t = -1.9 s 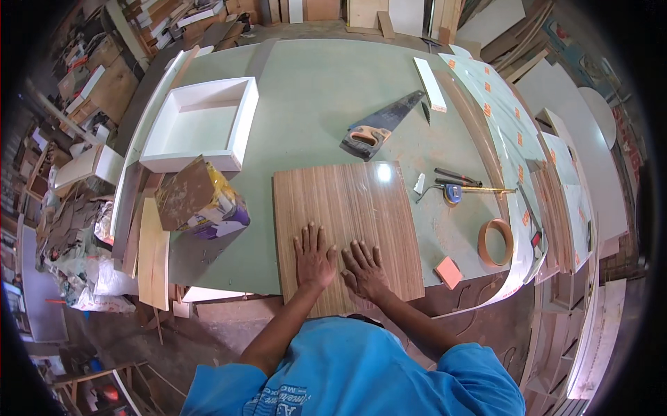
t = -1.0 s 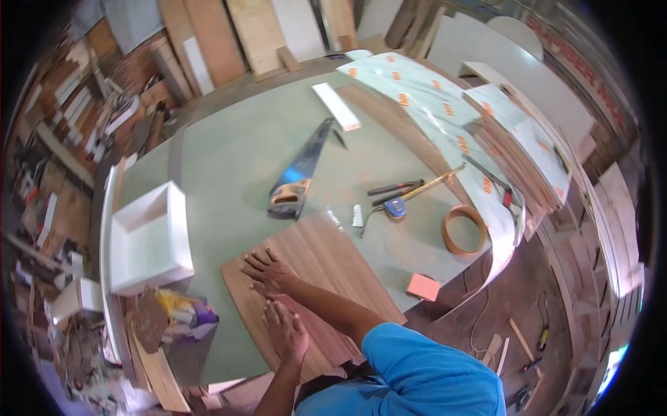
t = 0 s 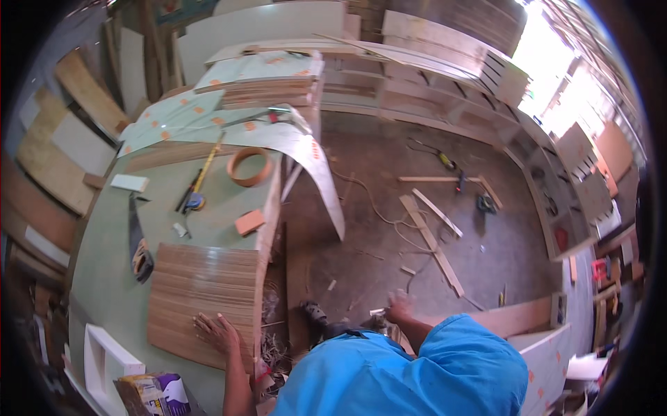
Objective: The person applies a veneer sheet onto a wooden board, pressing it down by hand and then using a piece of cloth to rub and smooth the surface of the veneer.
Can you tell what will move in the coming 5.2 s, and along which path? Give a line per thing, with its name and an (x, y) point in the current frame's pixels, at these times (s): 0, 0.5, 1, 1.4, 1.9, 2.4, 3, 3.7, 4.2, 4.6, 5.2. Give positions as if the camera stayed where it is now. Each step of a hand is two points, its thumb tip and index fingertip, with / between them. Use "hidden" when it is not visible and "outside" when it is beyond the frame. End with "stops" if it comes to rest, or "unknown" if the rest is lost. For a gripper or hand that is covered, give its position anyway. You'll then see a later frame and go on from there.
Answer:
left hand: (218, 318)/(198, 316) (331, 289)/(324, 295) (442, 137)/(449, 146) (402, 56)/(432, 48) (377, 29)/(405, 27) (412, 21)/(437, 30) (415, 32)/(422, 38) (430, 57)/(429, 60) (438, 74)/(436, 71) stops
right hand: (383, 309)/(388, 296) (396, 326)/(399, 330) (417, 246)/(418, 250) (407, 256)/(408, 261) (426, 212)/(426, 219) (428, 179)/(429, 184) (422, 136)/(423, 141) (432, 131)/(432, 135) (436, 127)/(436, 130) (439, 119)/(446, 126) (434, 119)/(437, 119)

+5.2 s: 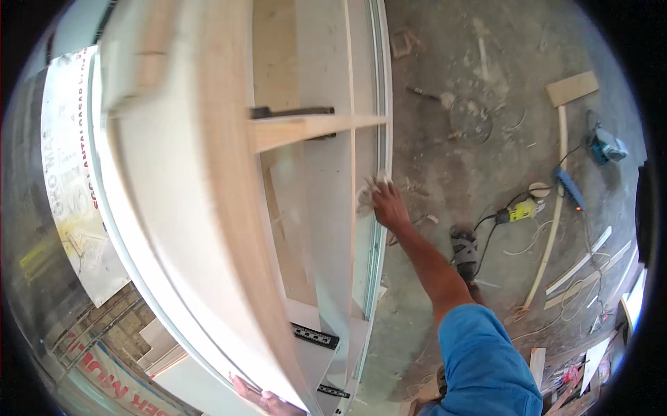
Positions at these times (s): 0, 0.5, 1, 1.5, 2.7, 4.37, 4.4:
crumpled white cloth: (373, 191) (518, 305) hidden outside hidden hidden hidden
left hand: (262, 392)/(233, 377) (263, 358)/(233, 352) unknown
right hand: (378, 206)/(375, 192) (533, 328)/(524, 300) unknown

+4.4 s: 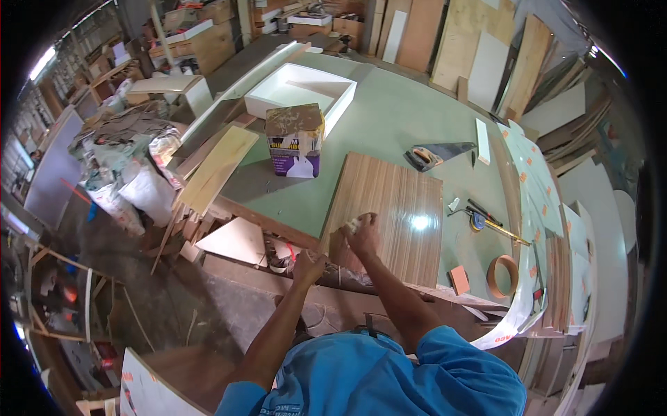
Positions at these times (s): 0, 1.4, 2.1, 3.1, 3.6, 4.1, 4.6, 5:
crumpled white cloth: (353, 225) (351, 156) (346, 152) (372, 166) (362, 229) (395, 175) (417, 178) (390, 196)
left hand: (329, 257)/(315, 257) (331, 263)/(324, 265) (334, 266)/(328, 269) (346, 215)/(336, 200) (349, 212)/(338, 196) (350, 211)/(340, 194) (347, 214)/(337, 197) (361, 208)/(356, 190)
right hand: (349, 225)/(361, 220) (348, 157)/(354, 158) (344, 152)/(349, 153) (372, 166)/(377, 167) (362, 220)/(370, 224) (394, 173)/(401, 174) (415, 175)/(419, 179) (392, 189)/(400, 190)

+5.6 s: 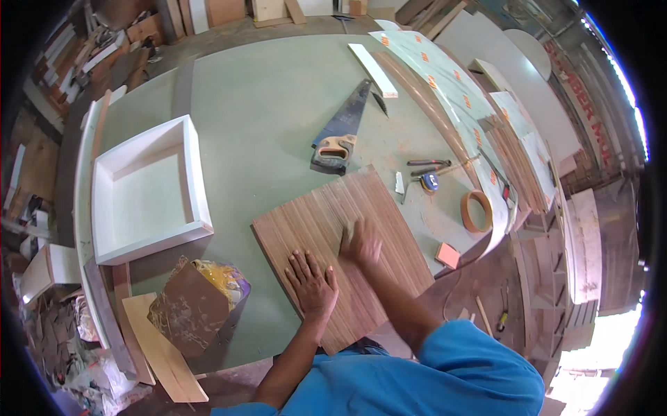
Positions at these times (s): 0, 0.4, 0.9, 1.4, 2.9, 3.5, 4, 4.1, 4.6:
crumpled white cloth: (349, 236) (378, 169) (349, 191) (328, 188) (352, 202) (369, 251) (355, 293) (377, 261) (356, 305)
right hand: (348, 227)/(359, 223) (376, 170)/(382, 169) (350, 192)/(359, 187) (324, 188)/(333, 181) (353, 196)/(360, 193) (370, 247)/(378, 247) (358, 283)/(366, 284) (379, 257)/(386, 259) (359, 297)/(366, 297)

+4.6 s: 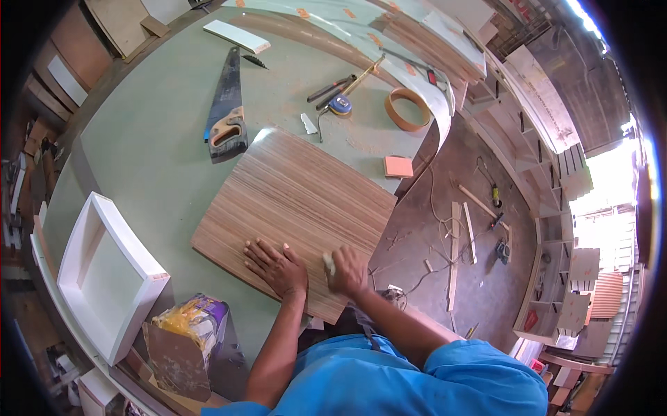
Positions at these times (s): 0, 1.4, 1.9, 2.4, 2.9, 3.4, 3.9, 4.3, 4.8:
crumpled white cloth: (329, 263) (383, 197) (367, 218) (347, 238) (308, 158) (357, 227) (332, 290) (308, 315) (295, 296)
right hand: (328, 254)/(335, 250) (379, 199)/(384, 198) (369, 216)/(375, 213) (348, 227)/(354, 226) (306, 164)/(311, 156) (356, 228)/(353, 220) (334, 289)/(327, 288) (308, 314)/(303, 309) (288, 297)/(290, 291)

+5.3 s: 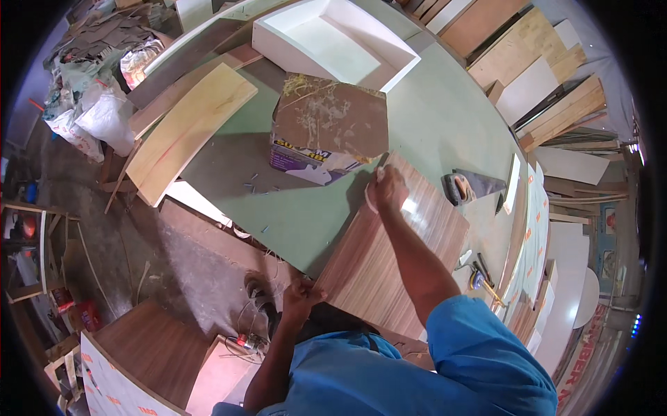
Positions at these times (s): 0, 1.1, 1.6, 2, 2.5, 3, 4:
crumpled white cloth: (379, 177) (313, 290) (354, 277) (383, 198) (373, 234) (406, 202) (446, 194)
left hand: (324, 294)/(314, 285) (296, 255)/(310, 271) (344, 256)/(332, 242) (340, 263)/(326, 244) (350, 258)/(329, 236) (343, 266)/(326, 241) (342, 266)/(325, 242)
right hand: (377, 171)/(384, 174) (312, 286)/(324, 287) (351, 277)/(363, 277) (379, 194)/(389, 195) (372, 228)/(385, 229) (404, 199)/(413, 203) (443, 191)/(449, 195)

